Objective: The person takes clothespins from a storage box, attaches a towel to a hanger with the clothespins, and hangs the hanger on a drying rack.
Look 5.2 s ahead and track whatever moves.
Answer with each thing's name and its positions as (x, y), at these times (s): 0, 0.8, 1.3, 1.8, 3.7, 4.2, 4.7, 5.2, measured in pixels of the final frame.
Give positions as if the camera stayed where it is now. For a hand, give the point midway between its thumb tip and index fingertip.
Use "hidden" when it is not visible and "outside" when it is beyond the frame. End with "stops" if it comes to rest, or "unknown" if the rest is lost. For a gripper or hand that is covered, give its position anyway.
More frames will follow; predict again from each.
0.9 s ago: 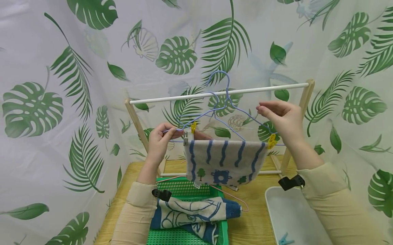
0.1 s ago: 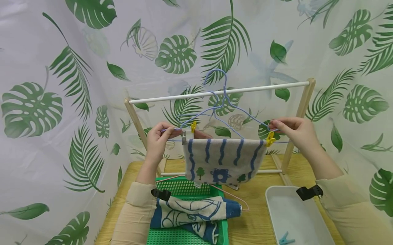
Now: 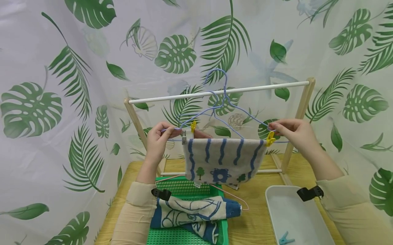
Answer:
blue hanger with wavy-striped towel: (223, 154) (232, 153) (246, 153) (256, 154) (316, 147) (310, 149) (297, 149) (282, 151)
left hand: (183, 127) (190, 126) (199, 126) (207, 127) (254, 110) (254, 111) (247, 112) (246, 114)
right hand: (271, 125) (278, 129) (291, 126) (301, 129) unknown

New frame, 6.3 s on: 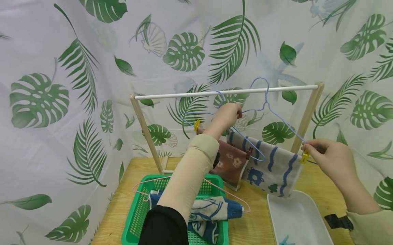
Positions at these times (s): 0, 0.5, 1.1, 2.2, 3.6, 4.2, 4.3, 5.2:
blue hanger with wavy-striped towel: (265, 158) (263, 160) (257, 165) (251, 166) stops
left hand: (243, 116) (240, 117) (238, 118) (236, 117) (233, 118) (221, 127) (218, 129) (191, 154)
right hand: (302, 144) (292, 143) (278, 147) (266, 147) (271, 151) (281, 154) (283, 155) (293, 171)

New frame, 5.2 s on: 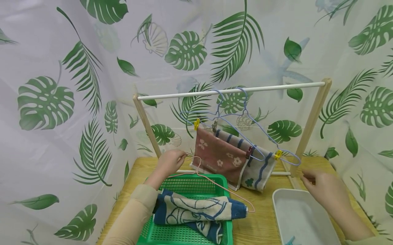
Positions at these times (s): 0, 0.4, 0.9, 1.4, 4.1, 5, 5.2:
light blue clothespin: (290, 242) (290, 242) (290, 242) (290, 242) hidden hidden (290, 227)
left hand: (194, 154) (187, 160) (184, 167) (182, 170) stops
right hand: (299, 171) (301, 182) (302, 197) (300, 210) unknown

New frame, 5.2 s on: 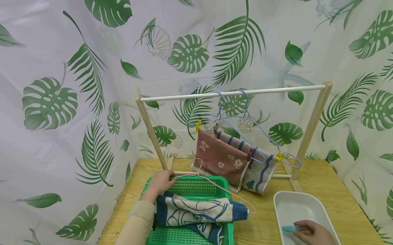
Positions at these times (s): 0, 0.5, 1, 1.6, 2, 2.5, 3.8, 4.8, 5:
light blue clothespin: (291, 229) (288, 220) (281, 211) (278, 206) (277, 205) stops
left hand: (185, 173) (185, 173) (185, 173) (179, 169) (170, 170) (162, 172) (155, 182) (159, 189) (160, 190)
right hand: (289, 220) (288, 210) (282, 200) (279, 196) stops

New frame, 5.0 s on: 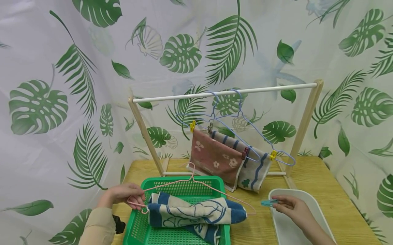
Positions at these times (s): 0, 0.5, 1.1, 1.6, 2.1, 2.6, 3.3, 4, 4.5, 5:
pink hanger with Doraemon towel: (195, 211) (195, 211) (194, 209) (193, 199) (193, 192) (193, 180) (196, 167) (203, 154) (215, 151) (221, 155)
light blue clothespin: (269, 203) (270, 202) (272, 200) (273, 198) (276, 192) (282, 180) (283, 158) (291, 135) (300, 127) (306, 126)
left hand: (156, 192) (159, 189) (155, 179) (150, 161) (149, 149) (148, 140) (145, 128) (143, 116) (149, 114) (156, 119)
right hand: (272, 193) (273, 193) (274, 192) (276, 190) (280, 184) (282, 174) (287, 154) (295, 131) (304, 124) (309, 123)

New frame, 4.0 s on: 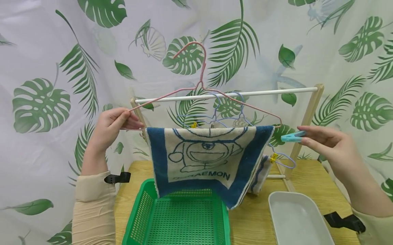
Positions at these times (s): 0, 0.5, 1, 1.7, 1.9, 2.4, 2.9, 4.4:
pink hanger with Doraemon towel: (205, 155) (217, 153) (223, 157) (226, 159) stops
light blue clothespin: (293, 137) (302, 130) (307, 129) (308, 128) (310, 126) (310, 130) (307, 133) (304, 129)
left hand: (146, 117) (152, 115) (159, 120) (162, 121) (162, 120) (163, 120) (162, 121) (161, 124)
right hand: (296, 134) (306, 127) (311, 126) (312, 127) (314, 126) (315, 126) (312, 130) (301, 126)

